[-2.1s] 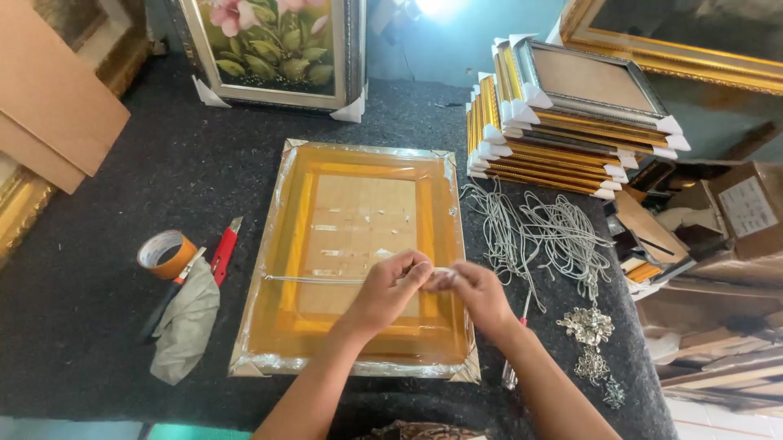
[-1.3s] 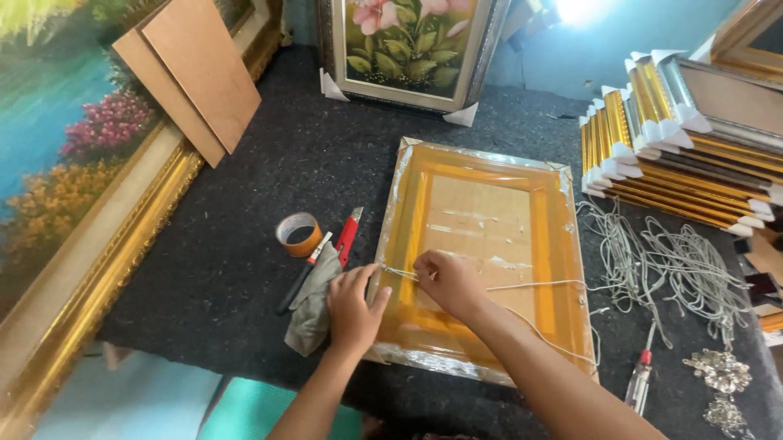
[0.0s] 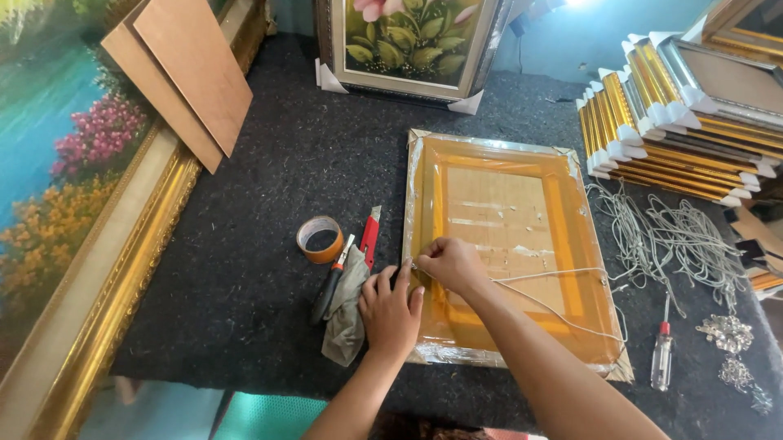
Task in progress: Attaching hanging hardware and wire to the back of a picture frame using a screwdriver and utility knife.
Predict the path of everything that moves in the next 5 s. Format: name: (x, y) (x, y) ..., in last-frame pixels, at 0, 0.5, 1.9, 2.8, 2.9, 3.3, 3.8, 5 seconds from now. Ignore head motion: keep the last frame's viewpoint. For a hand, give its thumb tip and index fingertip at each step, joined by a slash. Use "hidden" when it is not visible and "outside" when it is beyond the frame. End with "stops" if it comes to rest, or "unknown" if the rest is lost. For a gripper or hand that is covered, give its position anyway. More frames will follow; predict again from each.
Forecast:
white hanging cord: (526, 281) (525, 280) (566, 161) (782, 302) outside (782, 272) (713, 232) hidden
left hand: (420, 290)/(408, 262) (421, 291)/(410, 262) (444, 218)/(443, 230) outside outside outside (732, 191)/(714, 202) (624, 300)/(616, 289)
right hand: (415, 263)/(422, 261) (412, 271)/(414, 263) outside/(777, 172) outside/(722, 285) outside/(726, 286) (763, 326)/(735, 337) (717, 255)/(697, 244) (698, 349)/(682, 337)

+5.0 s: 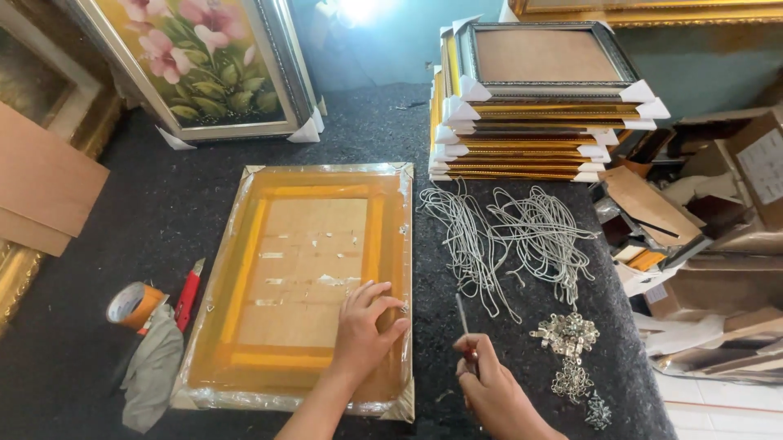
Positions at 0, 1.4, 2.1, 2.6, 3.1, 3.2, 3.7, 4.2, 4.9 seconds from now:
clear-handled screwdriver with red collar: (470, 348) (431, 296) (429, 291) (432, 284) (433, 283) (440, 284) (431, 287) (432, 286) (438, 296)
left hand: (408, 320)/(403, 309) (391, 310)/(395, 305) (388, 310)/(391, 303) (388, 311)/(393, 304) stops
right hand: (464, 369)/(457, 355) (406, 280)/(411, 276) (400, 298)/(402, 271) (395, 259)/(436, 252) (431, 291)/(401, 266) (401, 303)/(423, 246) (416, 293)/(396, 279) (425, 288)/(404, 271) (409, 288)/(421, 274)

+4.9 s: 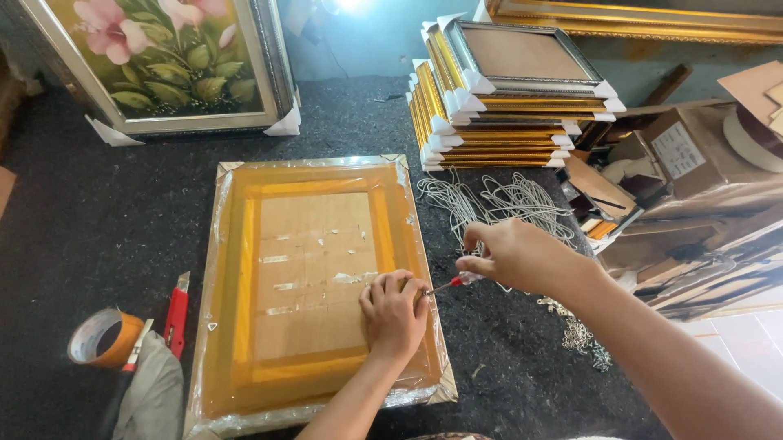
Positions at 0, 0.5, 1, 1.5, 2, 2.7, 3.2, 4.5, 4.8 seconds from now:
clear-handled screwdriver with red collar: (466, 277) (467, 273) (463, 265) (458, 268) (462, 268) (462, 271) (462, 272) (497, 341) (476, 315)
right hand: (467, 269)/(472, 256) (470, 254)/(482, 244) (482, 268)/(472, 256) (460, 253)/(472, 251) (467, 280)/(463, 260) (471, 277)/(459, 257) (458, 262)/(476, 254) (476, 329)/(476, 321) (460, 309)/(462, 296)

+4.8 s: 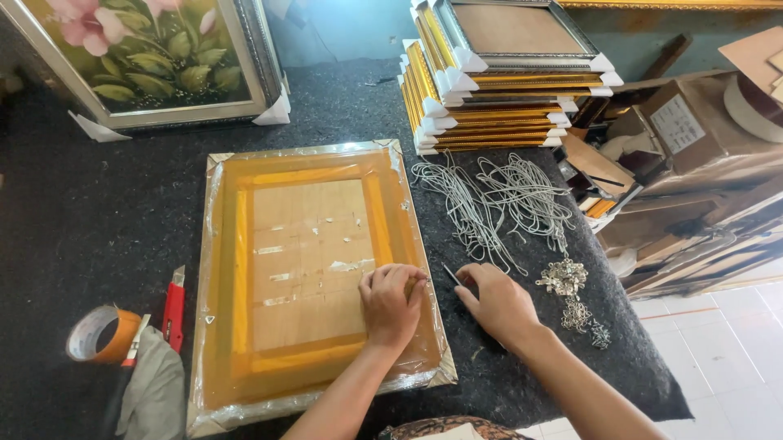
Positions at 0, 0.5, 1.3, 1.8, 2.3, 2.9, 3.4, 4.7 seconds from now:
clear-handled screwdriver with red collar: (475, 297) (450, 272) stops
small metal hanger with screw: (425, 281) (432, 288) (434, 294) (434, 293) (434, 292) (436, 291) (443, 291) (438, 299)
left hand: (423, 283)/(423, 282) (429, 289)/(430, 284) (429, 292)/(427, 292) (428, 292)/(428, 294) (430, 292)/(430, 292) (432, 294)/(428, 291) (437, 294)/(439, 293) (438, 302)/(432, 293)
right hand: (458, 291)/(460, 279) (434, 289)/(437, 278) (438, 296)/(441, 286) (438, 292)/(441, 283) (439, 294)/(446, 281) (438, 297)/(450, 288) (446, 296)/(454, 291) (442, 309)/(447, 298)

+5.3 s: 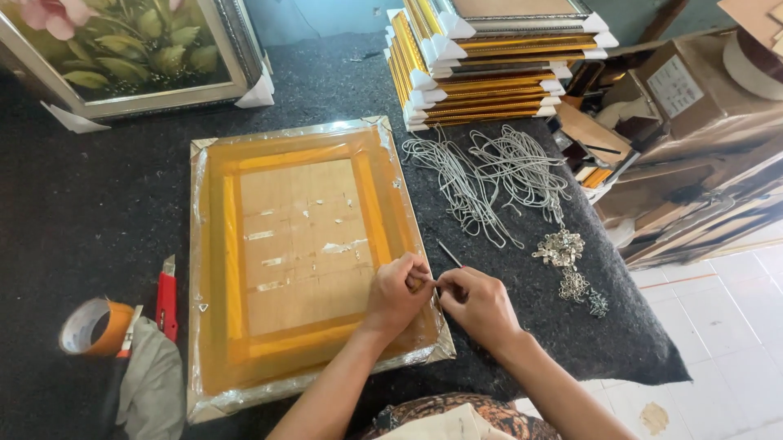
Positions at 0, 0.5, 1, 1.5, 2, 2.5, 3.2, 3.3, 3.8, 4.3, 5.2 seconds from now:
small metal hanger with screw: (436, 284) (488, 278) (574, 291) (609, 288) (565, 286) (524, 291) (471, 308) (467, 309) (435, 299) (429, 285) (427, 284)
left hand: (432, 286)/(425, 275) (482, 282)/(483, 275) (573, 294)/(574, 294) (604, 292)/(606, 289) (565, 289)/(569, 287) (529, 296)/(530, 293) (481, 321)/(475, 315) (474, 320)/(467, 315) (439, 305)/(428, 301) (436, 291)/(416, 286) (433, 288)/(420, 284)
right hand: (444, 292)/(441, 285) (542, 289)/(537, 279) (608, 300)/(604, 292) (619, 294)/(612, 287) (567, 289)/(562, 279) (522, 290)/(534, 280) (474, 312)/(488, 308) (469, 313)/(480, 308) (439, 298)/(450, 298) (438, 279)/(448, 283) (435, 289)/(447, 273)

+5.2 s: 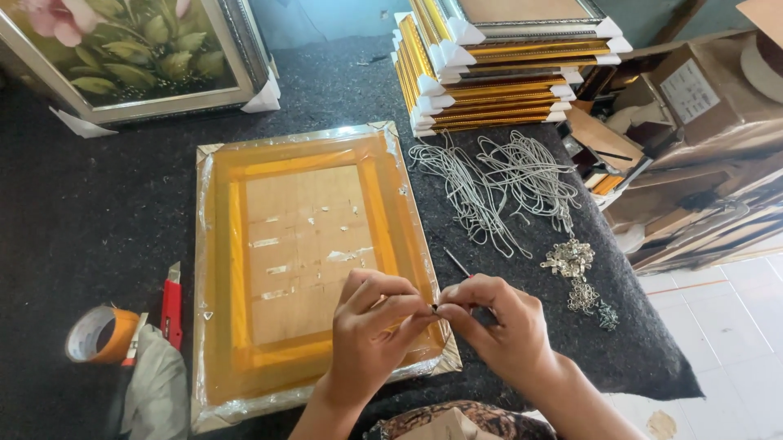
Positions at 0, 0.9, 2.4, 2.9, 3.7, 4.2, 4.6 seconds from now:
left hand: (441, 313)/(428, 309) (431, 306)/(422, 312) (430, 312)/(415, 312) (432, 310)/(423, 315) (435, 332)/(430, 332) (431, 299)/(423, 296) (419, 291)/(424, 300)
right hand: (442, 312)/(455, 296) (441, 308)/(460, 298) (437, 308)/(455, 298) (436, 306)/(457, 296) (427, 309)/(432, 285) (444, 301)/(470, 272) (440, 295)/(460, 274)

